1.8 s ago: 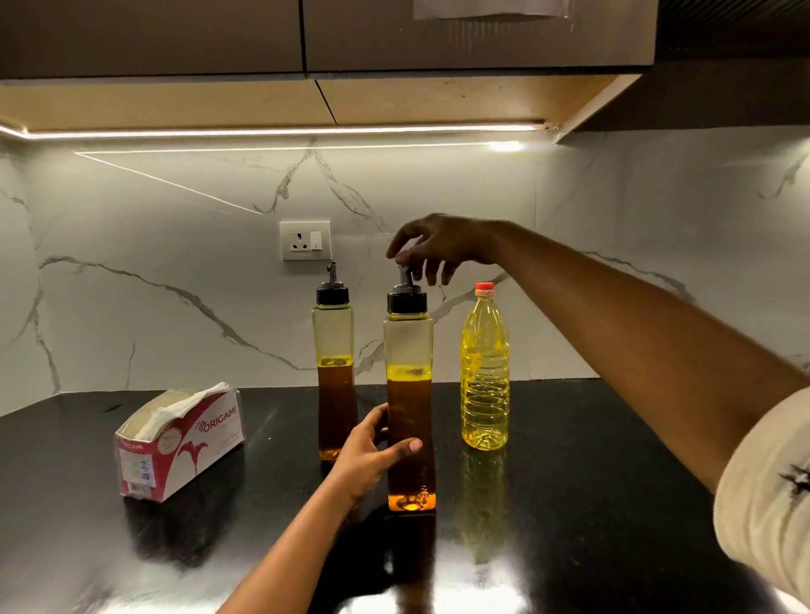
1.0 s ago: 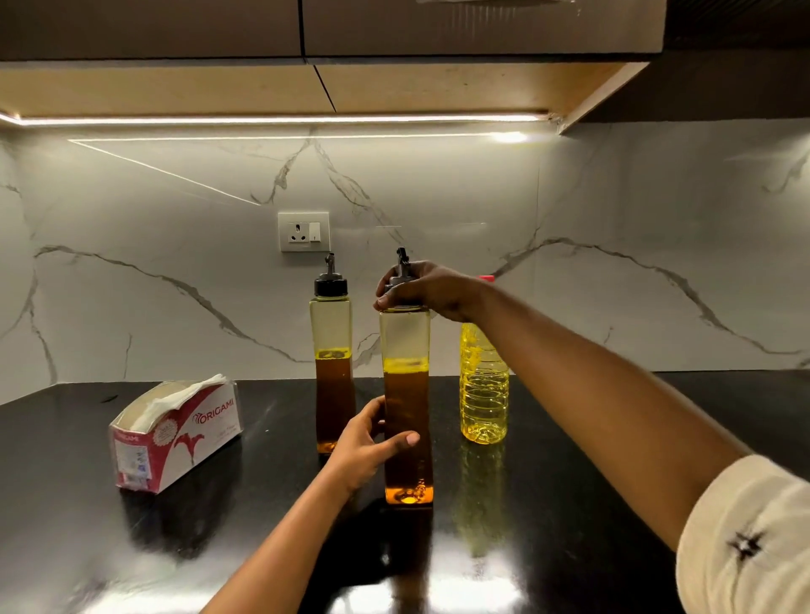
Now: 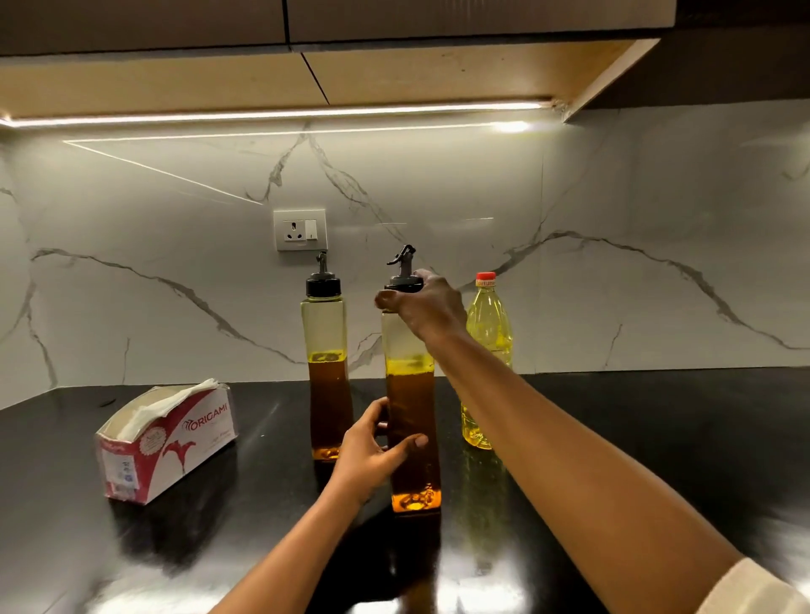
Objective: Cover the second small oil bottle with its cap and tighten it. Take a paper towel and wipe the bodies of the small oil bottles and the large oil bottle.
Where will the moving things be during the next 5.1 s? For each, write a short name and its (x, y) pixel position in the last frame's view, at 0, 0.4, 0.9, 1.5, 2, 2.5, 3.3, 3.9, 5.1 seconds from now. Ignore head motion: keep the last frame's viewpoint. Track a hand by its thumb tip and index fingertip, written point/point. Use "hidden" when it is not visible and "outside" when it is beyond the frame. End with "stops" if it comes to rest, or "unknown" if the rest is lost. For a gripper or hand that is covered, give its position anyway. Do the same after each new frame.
square oil dispenser bottle: (411, 403) (409, 406) (412, 401) (415, 375) (413, 365) stops
white paper towel: hidden hidden hidden hidden hidden hidden hidden (171, 413) (160, 390)
left hand: (425, 440)/(409, 406) (425, 442)/(410, 407) (422, 451)/(401, 402) (411, 451)/(398, 404) (183, 408)/(154, 380) (159, 450)/(108, 440) (157, 458)/(108, 430) stops
right hand: (374, 289)/(396, 279) (379, 295)/(377, 288) (383, 292)/(406, 278) (413, 437)/(427, 392) (281, 386)/(285, 373) (170, 383)/(164, 383) (155, 386)/(154, 386) (154, 412)/(155, 413) (150, 360)/(149, 357)

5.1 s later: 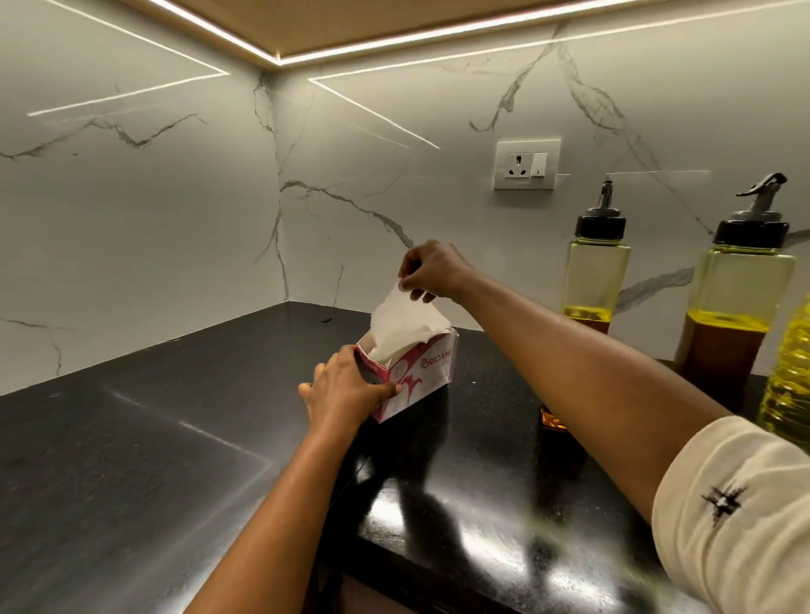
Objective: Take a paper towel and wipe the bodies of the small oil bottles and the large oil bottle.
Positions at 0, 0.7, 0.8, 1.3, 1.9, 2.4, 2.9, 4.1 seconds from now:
square oil dispenser bottle: (589, 320) (589, 320) (589, 320) (589, 320) (578, 341) (620, 380) (594, 380) (604, 377)
white paper towel: (405, 319) (424, 294) (455, 314) (659, 385) (674, 397) (666, 395) (637, 469) (659, 372)
left hand: (397, 382)/(359, 350) (424, 344)/(352, 288) (434, 335)/(401, 300) (573, 338)/(577, 341) (622, 265)/(588, 240) (684, 215)/(634, 250) (626, 243)/(609, 234) (628, 232)/(617, 218)
right hand: (400, 288)/(399, 284) (437, 270)/(445, 257) (471, 289)/(481, 262) (669, 380)/(671, 358) (690, 376)/(697, 372) (672, 382)/(650, 381) (682, 400)/(607, 420) (594, 397)/(632, 363)

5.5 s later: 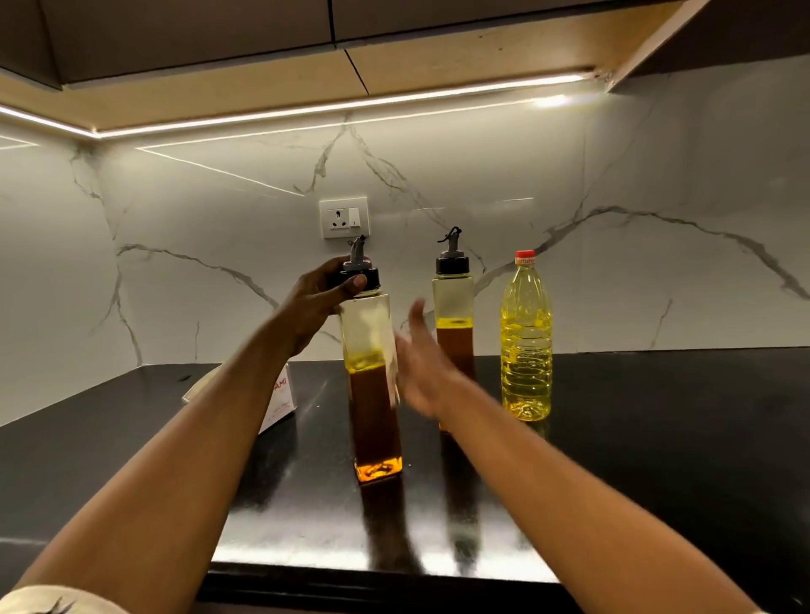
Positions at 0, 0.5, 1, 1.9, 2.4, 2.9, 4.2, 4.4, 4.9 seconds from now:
square oil dispenser bottle: (371, 385) (370, 383) (362, 382) (365, 384) (352, 384) (355, 385) (395, 382) stops
white paper towel: (390, 354) (408, 447) (395, 414) (387, 425) (386, 363) (388, 357) (413, 353) (424, 437) (424, 429)
left hand: (373, 278)/(369, 267) (369, 278)/(371, 264) (378, 269)/(357, 257) (360, 268)/(371, 266) (340, 270)/(353, 266) (343, 269)/(358, 267) (384, 277)/(386, 263) stops
right hand: (412, 300)/(364, 329) (404, 427)/(394, 432) (394, 401)/(394, 397) (388, 345)/(373, 365) (364, 320)/(369, 335) (360, 322)/(372, 330) (419, 294)/(408, 303) (423, 357)/(402, 375) (424, 347)/(390, 380)

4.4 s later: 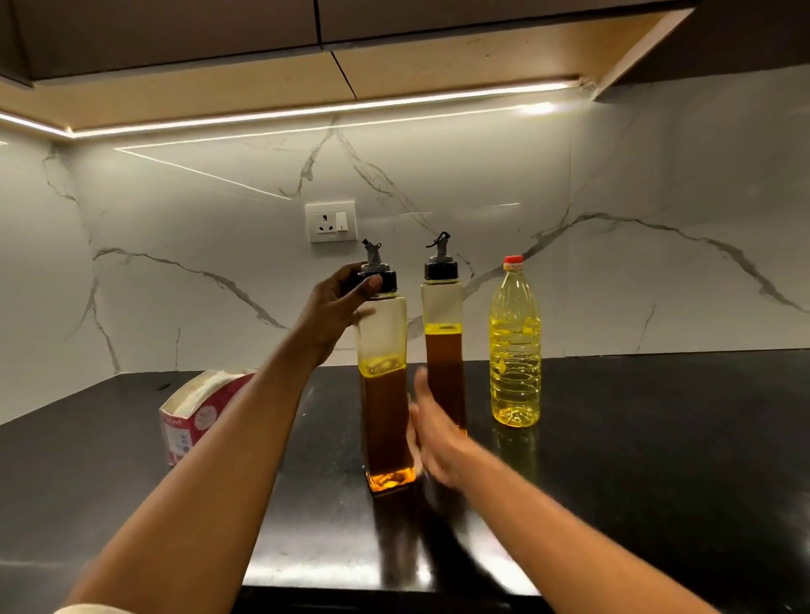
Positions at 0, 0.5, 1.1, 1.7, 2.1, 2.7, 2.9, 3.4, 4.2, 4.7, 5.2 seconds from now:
square oil dispenser bottle: (385, 390) (384, 390) (380, 391) (374, 389) (369, 393) (367, 393) (367, 392) (362, 392) (365, 393) stops
white paper towel: (413, 446) (412, 437) (397, 353) (421, 482) (386, 325) (386, 319) (388, 376) (410, 276) (364, 264) (339, 270) (352, 266)
left hand: (373, 282)/(376, 267) (372, 281)/(375, 267) (366, 283)/(371, 267) (371, 285)/(367, 254) (354, 288)/(363, 272) (367, 281)/(368, 266) (356, 280)/(367, 263) (367, 326)/(334, 299) (368, 329)/(348, 308) (370, 328)/(355, 311) (372, 330)/(365, 318)
right hand: (412, 364)/(390, 382) (412, 353)/(378, 387) (415, 283)/(375, 315) (391, 410)/(393, 433) (390, 276)/(376, 293) (388, 276)/(364, 287) (389, 357)/(376, 339) (412, 277)/(407, 258) (375, 246)/(351, 270) (387, 222)/(341, 269) (378, 230)/(359, 259)

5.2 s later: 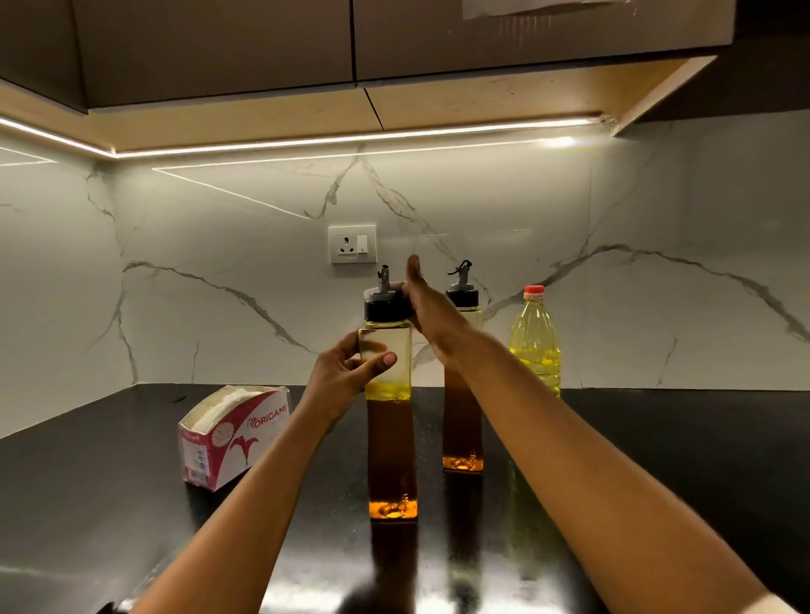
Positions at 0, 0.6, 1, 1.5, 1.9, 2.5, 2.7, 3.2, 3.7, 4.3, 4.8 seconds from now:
square oil dispenser bottle: (390, 419) (392, 419) (393, 417) (395, 416) (399, 415) (409, 417) stops
white paper towel: (377, 292) (390, 292) (398, 292) (402, 292) (385, 286) (381, 297) (408, 287) (412, 284) (415, 286) (417, 291) (416, 284)
left hand: (394, 356)/(387, 343) (396, 373)/(367, 326) (394, 373)/(363, 328) (392, 372)/(380, 337) (384, 364)/(368, 334) (416, 392)/(376, 329) (416, 391)/(378, 333) (411, 395)/(384, 339) (409, 396)/(385, 344) (419, 405)/(393, 351) (416, 403)/(400, 353)
right hand: (406, 259)/(384, 286) (401, 256)/(387, 281) (428, 273)/(396, 284) (435, 278)/(402, 285) (429, 257)/(397, 289) (434, 254)/(390, 295) (446, 271)/(402, 287) (441, 266)/(407, 288) (454, 261)/(413, 286) stops

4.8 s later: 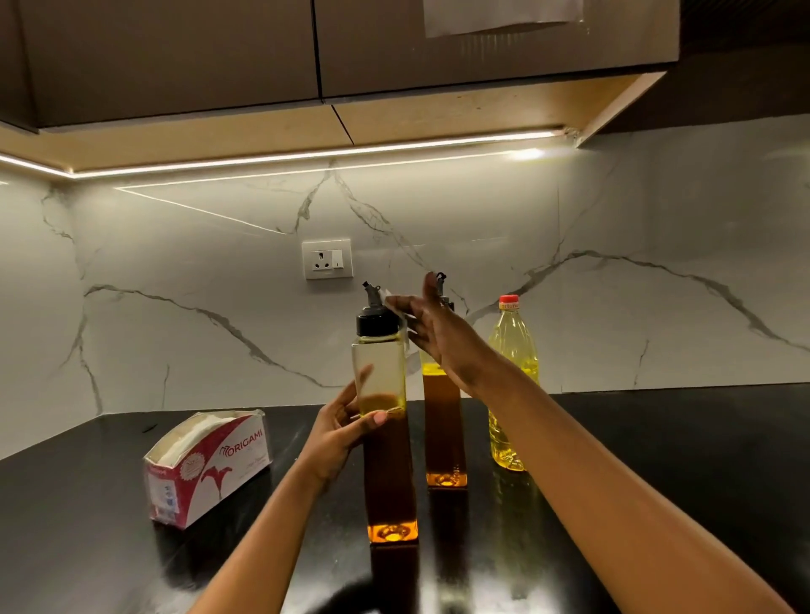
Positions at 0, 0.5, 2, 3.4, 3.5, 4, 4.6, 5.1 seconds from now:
square oil dispenser bottle: (443, 400) (443, 400) (443, 400) (443, 400) (443, 400) (443, 400) (445, 423) (443, 425)
square oil dispenser bottle: (386, 437) (389, 441) (401, 446) (375, 404) stops
black cap with pour spout: (444, 296) (444, 296) (444, 296) (444, 296) (444, 296) (444, 296) (434, 311) (431, 310)
white paper towel: (389, 300) (373, 302) (405, 303) (451, 431) (465, 425) (496, 421) (475, 433) (465, 366)
left hand: (394, 422)/(376, 370) (386, 423)/(387, 385) (400, 426)/(384, 383) (372, 422)/(357, 388) (368, 410)/(346, 378) (446, 373)/(412, 347) (450, 374)/(417, 340) (432, 332)/(427, 326)
right hand: (426, 279)/(388, 300) (411, 278)/(381, 301) (417, 339)/(406, 309) (456, 429)/(454, 422) (470, 420)/(469, 417) (497, 429)/(509, 418) (475, 423)/(477, 415) (470, 365)/(447, 370)

